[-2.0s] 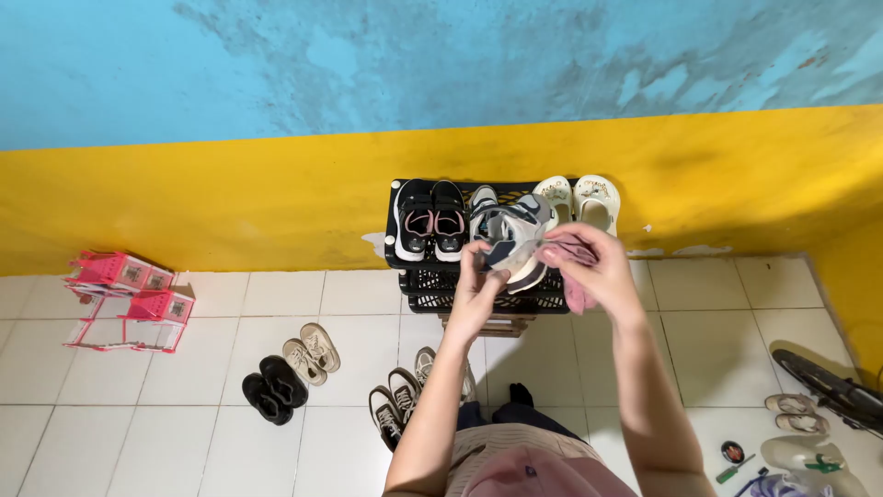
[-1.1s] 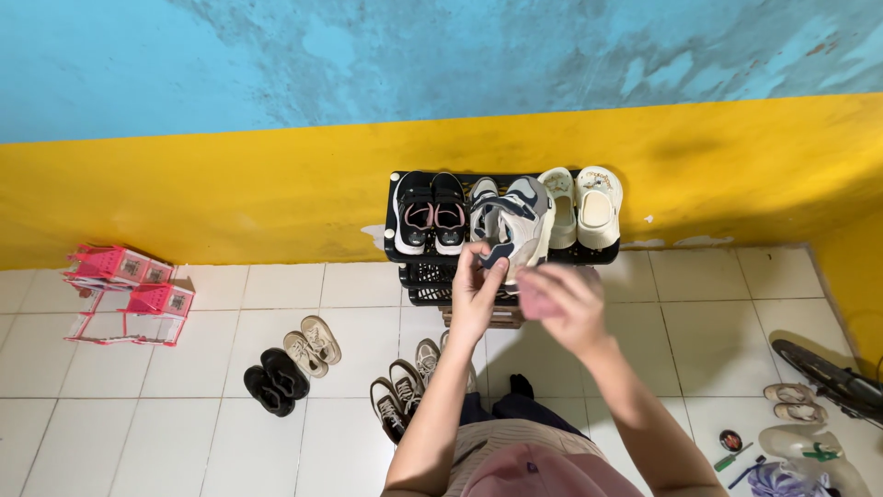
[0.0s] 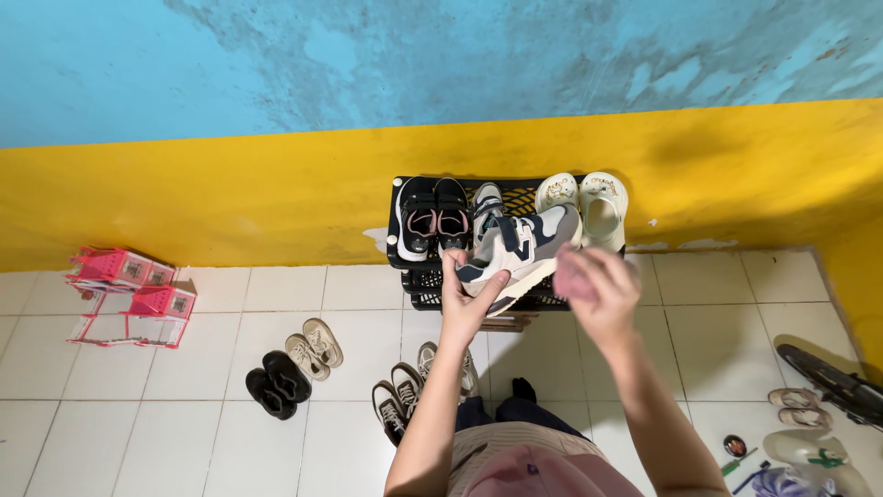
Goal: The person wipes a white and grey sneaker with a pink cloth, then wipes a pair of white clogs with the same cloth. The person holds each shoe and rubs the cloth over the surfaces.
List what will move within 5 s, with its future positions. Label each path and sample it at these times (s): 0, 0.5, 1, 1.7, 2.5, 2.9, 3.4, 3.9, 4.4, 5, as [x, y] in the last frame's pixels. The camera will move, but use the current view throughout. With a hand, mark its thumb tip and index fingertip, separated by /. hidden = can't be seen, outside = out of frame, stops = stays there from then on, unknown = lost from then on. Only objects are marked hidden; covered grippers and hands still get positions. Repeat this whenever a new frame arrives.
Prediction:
pink cloth: [571, 277] [587, 269] [578, 281] [549, 291] [544, 284] [553, 299] [547, 293] [546, 291] [550, 275] [545, 289]
left hand: [499, 271]/[462, 267] [485, 274]/[452, 267] [480, 272]/[454, 262] [515, 295]/[464, 271] [528, 302]/[487, 277] [525, 283]/[471, 261] [531, 293]/[472, 263] stops
right hand: [571, 270]/[570, 256] [573, 260]/[574, 247] [567, 272]/[567, 261] [537, 283]/[532, 271] [541, 273]/[532, 261] [540, 293]/[533, 277] [530, 284]/[528, 270] [533, 285]/[534, 269] [546, 275]/[540, 253] [541, 287]/[534, 269]

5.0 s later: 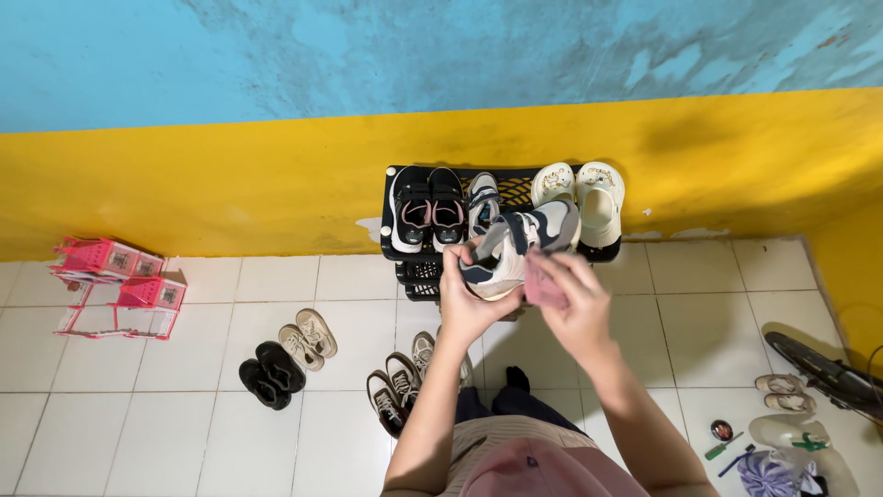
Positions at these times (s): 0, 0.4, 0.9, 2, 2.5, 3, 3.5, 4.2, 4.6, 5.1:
white and grey sneaker: [519, 247] [516, 243] [515, 245] [518, 259] [526, 256] [531, 258] [523, 267] [523, 261] [515, 263] [498, 252]
pink cloth: [544, 282] [538, 275] [566, 267] [585, 262] [594, 248] [604, 235] [567, 244] [569, 220] [557, 245] [511, 287]
left hand: [528, 288]/[471, 262] [524, 287]/[467, 262] [518, 287]/[460, 262] [516, 300]/[461, 267] [521, 296]/[479, 287] [506, 317]/[500, 302] [518, 315]/[509, 302] [518, 304]/[506, 307] [510, 294]/[503, 306] [496, 293]/[491, 307]
right hand: [539, 280]/[532, 261] [537, 272]/[534, 253] [563, 258]/[556, 246] [569, 249]/[567, 235] [587, 236]/[589, 223] [590, 223]/[592, 209] [555, 246]/[551, 226] [559, 219]/[552, 201] [547, 248]/[531, 230] [509, 279]/[495, 261]

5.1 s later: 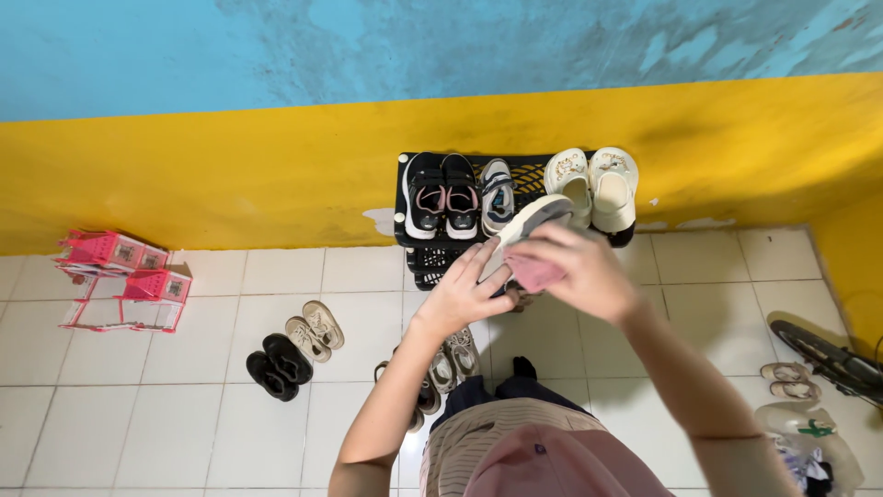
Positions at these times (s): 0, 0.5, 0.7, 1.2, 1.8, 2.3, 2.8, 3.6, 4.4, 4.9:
white and grey sneaker: [520, 236] [495, 274] [495, 262] [486, 261] [526, 229] [519, 192] [534, 207] [538, 209] [555, 214] [559, 208]
pink cloth: [534, 271] [528, 235] [559, 213] [526, 260] [671, 266] [677, 246] [576, 232] [589, 238] [583, 256] [567, 288]
left hand: [518, 277]/[513, 291] [492, 302]/[483, 307] [475, 304]/[458, 302] [479, 286]/[439, 271] [478, 246]/[513, 242] [505, 228]/[476, 212] [512, 239]/[487, 229] [510, 245]/[488, 234] [517, 242]/[511, 238] [524, 246]/[519, 243]
right hand: [531, 263]/[518, 245] [518, 243]/[513, 221] [538, 206]/[547, 194] [513, 251]/[512, 238] [687, 229]/[693, 221] [706, 221]/[712, 194] [565, 229]/[566, 207] [578, 233]/[581, 213] [565, 259]/[570, 229] [558, 289]/[560, 263]

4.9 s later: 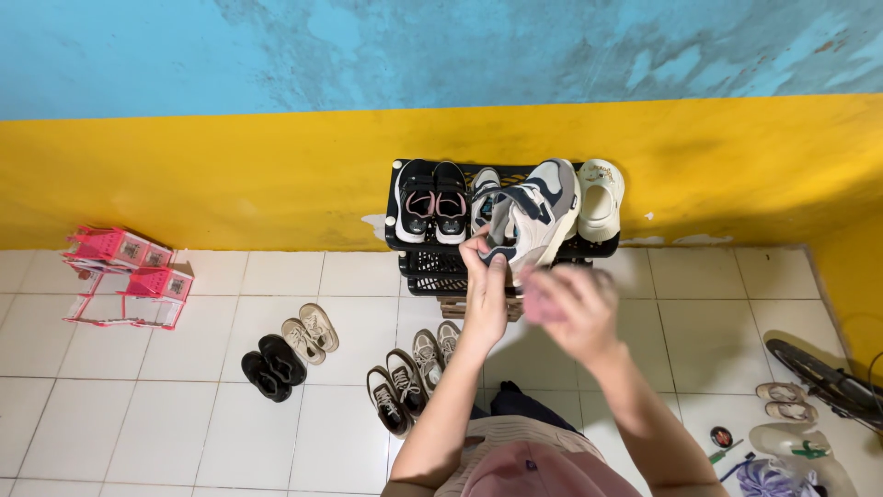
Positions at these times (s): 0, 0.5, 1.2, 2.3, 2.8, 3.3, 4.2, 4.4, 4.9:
white and grey sneaker: [533, 221] [540, 221] [542, 238] [533, 247] [533, 244] [532, 238] [525, 227] stops
pink cloth: [541, 301] [539, 304] [558, 286] [552, 285] [526, 309] [543, 285] [545, 280] [542, 286] [531, 297]
left hand: [497, 259]/[493, 254] [499, 261]/[492, 256] [533, 264]/[485, 261] [495, 275]/[478, 266] [494, 274]/[477, 267] [523, 278]/[490, 272] [523, 273]/[494, 275] [510, 261]/[482, 265] [496, 259]/[471, 261]
right hand: [532, 302]/[534, 276] [531, 306]/[531, 283] [550, 283]/[549, 264] [539, 277]/[541, 261] [516, 306]/[514, 287] [535, 276]/[532, 262] [538, 269]/[538, 255] [536, 279]/[535, 263] [524, 293]/[517, 271]

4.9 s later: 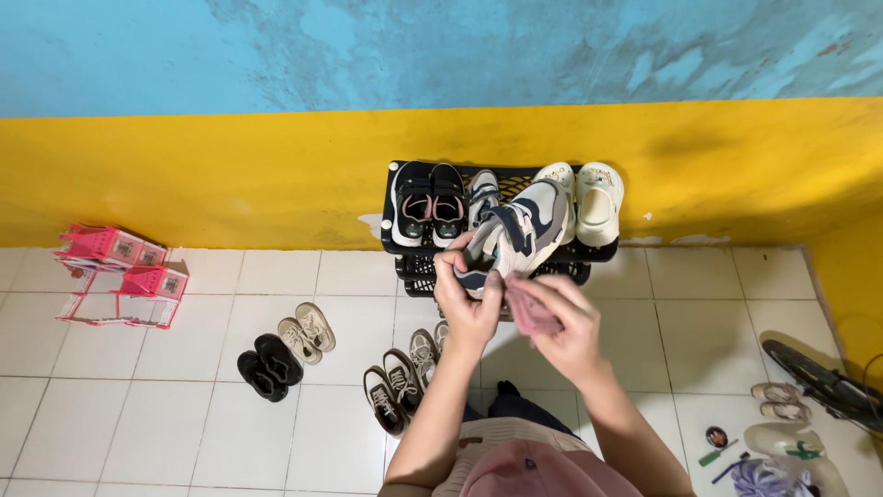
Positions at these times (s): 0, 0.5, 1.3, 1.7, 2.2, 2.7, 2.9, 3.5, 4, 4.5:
white and grey sneaker: [519, 236] [511, 235] [521, 244] [517, 242] [515, 250] [518, 247] [515, 250] [519, 249] [523, 255] [516, 239]
pink cloth: [531, 309] [528, 313] [542, 290] [527, 300] [580, 262] [536, 312] [565, 280] [559, 285] [591, 266] [543, 286]
left hand: [495, 270]/[470, 272] [490, 270]/[462, 273] [495, 275]/[471, 275] [482, 274]/[460, 273] [500, 273]/[460, 271] [490, 261]/[460, 263] [493, 262]/[461, 264] [497, 261]/[469, 266] [498, 263]/[469, 266] [490, 253]/[472, 261]
right hand: [524, 305]/[517, 284] [516, 306]/[512, 291] [539, 291]/[530, 268] [526, 297]/[517, 278] [579, 259]/[578, 241] [535, 316]/[531, 293] [561, 276]/[560, 256] [554, 284]/[558, 264] [583, 262]/[587, 243] [535, 286]/[535, 264]

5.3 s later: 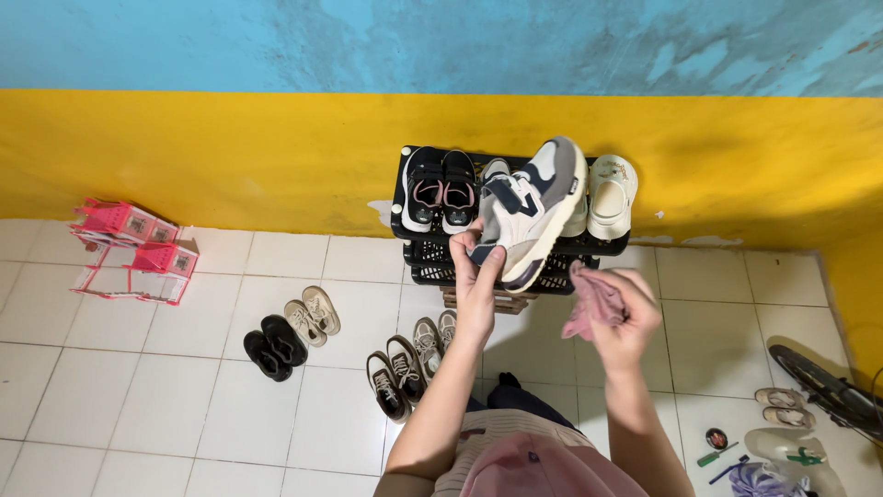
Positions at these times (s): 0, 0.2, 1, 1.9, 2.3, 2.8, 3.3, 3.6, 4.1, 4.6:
white and grey sneaker: [531, 214] [547, 216] [557, 219] [532, 251] [504, 244] [487, 235] [489, 237] [489, 238] [481, 234] [478, 234]
pink cloth: [592, 301] [607, 296] [590, 276] [601, 277] [566, 278] [536, 288] [544, 274] [547, 285] [554, 300] [588, 284]
left hand: [495, 248]/[473, 249] [500, 256]/[478, 256] [569, 283]/[552, 280] [525, 263]/[508, 229] [520, 268]/[477, 228] [500, 257]/[456, 226] [512, 263]/[464, 229] [510, 258]/[465, 226] [490, 248]/[453, 229] [482, 244]/[452, 232]
right hand: [579, 292]/[580, 276] [603, 277]/[605, 266] [557, 260]/[587, 226] [578, 234]/[597, 218] [544, 270]/[548, 246] [529, 280]/[521, 263] [540, 266]/[532, 249] [551, 281]/[539, 261] [546, 295]/[539, 274] [569, 269]/[569, 257]

